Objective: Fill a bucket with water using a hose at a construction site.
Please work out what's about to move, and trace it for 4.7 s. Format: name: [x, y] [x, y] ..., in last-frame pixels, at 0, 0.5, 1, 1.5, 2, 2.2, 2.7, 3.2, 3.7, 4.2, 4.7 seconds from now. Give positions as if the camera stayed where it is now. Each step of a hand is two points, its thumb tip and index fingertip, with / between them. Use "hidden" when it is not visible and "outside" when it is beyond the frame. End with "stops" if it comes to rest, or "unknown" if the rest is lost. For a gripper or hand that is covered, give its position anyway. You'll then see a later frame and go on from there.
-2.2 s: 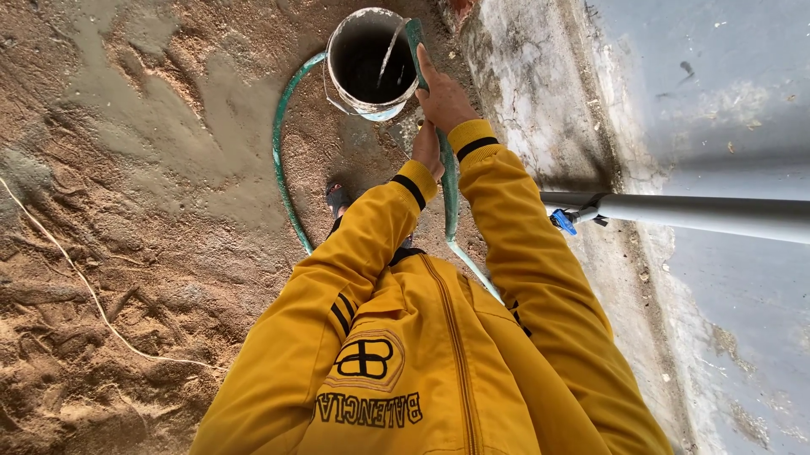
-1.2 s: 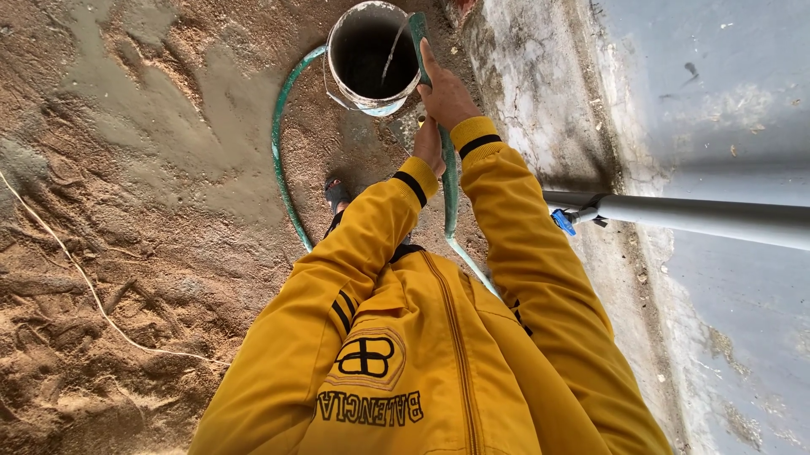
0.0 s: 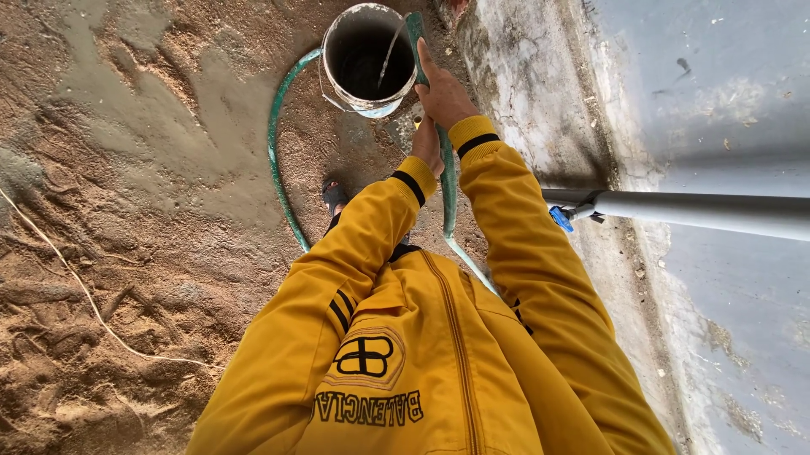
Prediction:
green water hose: [449, 198] [450, 199] [447, 197] [447, 178] [446, 180] [448, 181] [444, 188] [441, 192] [441, 185] [447, 177] [447, 174]
left hand: [430, 104]/[441, 124] [427, 108]/[441, 125] [426, 103]/[439, 120] [436, 94]/[441, 107] [433, 97]/[442, 107] [434, 97]/[438, 107] [431, 106]/[439, 114] [427, 108]/[437, 118] [424, 102]/[434, 117] [426, 89]/[446, 106] [425, 86]/[447, 99]

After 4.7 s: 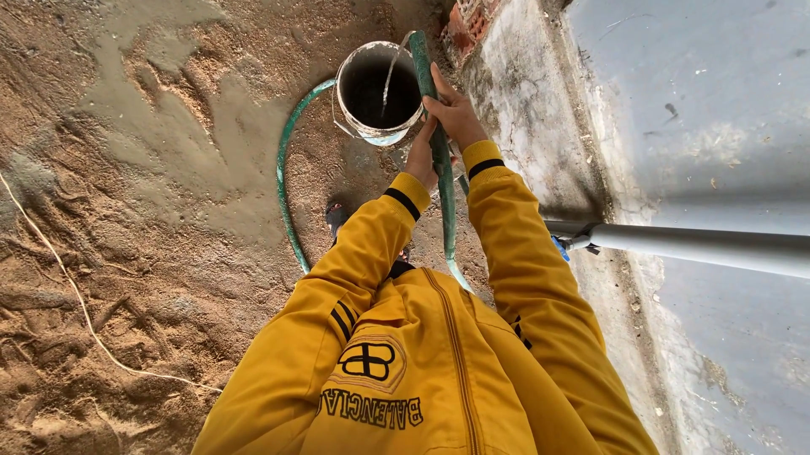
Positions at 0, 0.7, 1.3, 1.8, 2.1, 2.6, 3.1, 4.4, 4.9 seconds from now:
green water hose: [447, 196] [443, 194] [442, 194] [443, 193] [443, 195] [439, 190] [438, 187] [445, 182] [440, 172]
left hand: [428, 114]/[448, 127] [427, 113]/[447, 121] [425, 113]/[444, 116] [425, 113]/[445, 115] [426, 114]/[444, 116] [421, 104]/[439, 116] [415, 100]/[437, 112] [431, 74]/[441, 95] [436, 81]/[446, 102]
right hand: [424, 102]/[431, 63] [428, 102]/[434, 62] [430, 102]/[433, 63] [431, 103]/[433, 63] [430, 103]/[433, 63] [447, 101]/[440, 97] [445, 118]/[428, 121] [463, 98]/[445, 104] [475, 61]/[448, 62]

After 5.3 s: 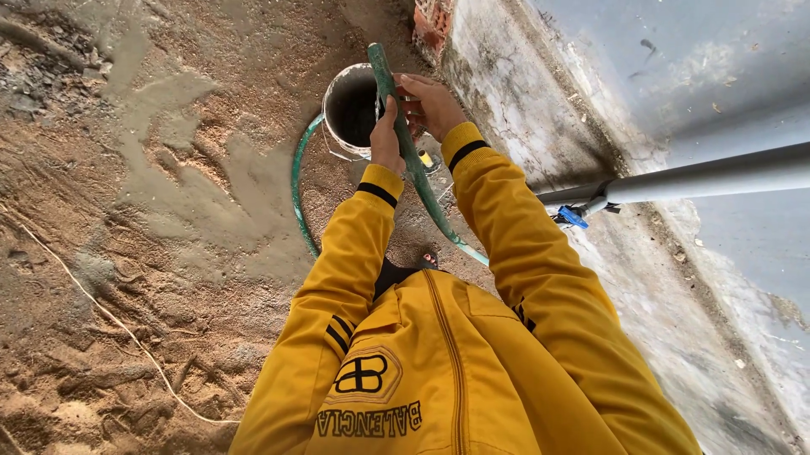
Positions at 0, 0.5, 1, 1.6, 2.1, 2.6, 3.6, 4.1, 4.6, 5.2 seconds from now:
green water hose: [420, 181] [420, 181] [419, 183] [424, 184] [432, 172] [425, 157] [426, 166] [430, 172] [428, 175] [425, 183]
left hand: [387, 98]/[405, 112] [385, 100]/[406, 113] [376, 100]/[400, 112] [383, 102]/[410, 111] [377, 85]/[396, 96] [396, 95]/[393, 95] [394, 105]/[379, 91] [398, 104]/[382, 90] [391, 102]/[381, 97] [391, 108]/[383, 108]
right hand: [407, 78]/[392, 78] [402, 86]/[392, 80] [417, 113]/[406, 120] [401, 90]/[389, 111] [418, 119]/[408, 145] [410, 112]/[408, 134] [406, 109]/[404, 138] [411, 112]/[409, 139] [406, 117]/[405, 143] [408, 125]/[405, 149]

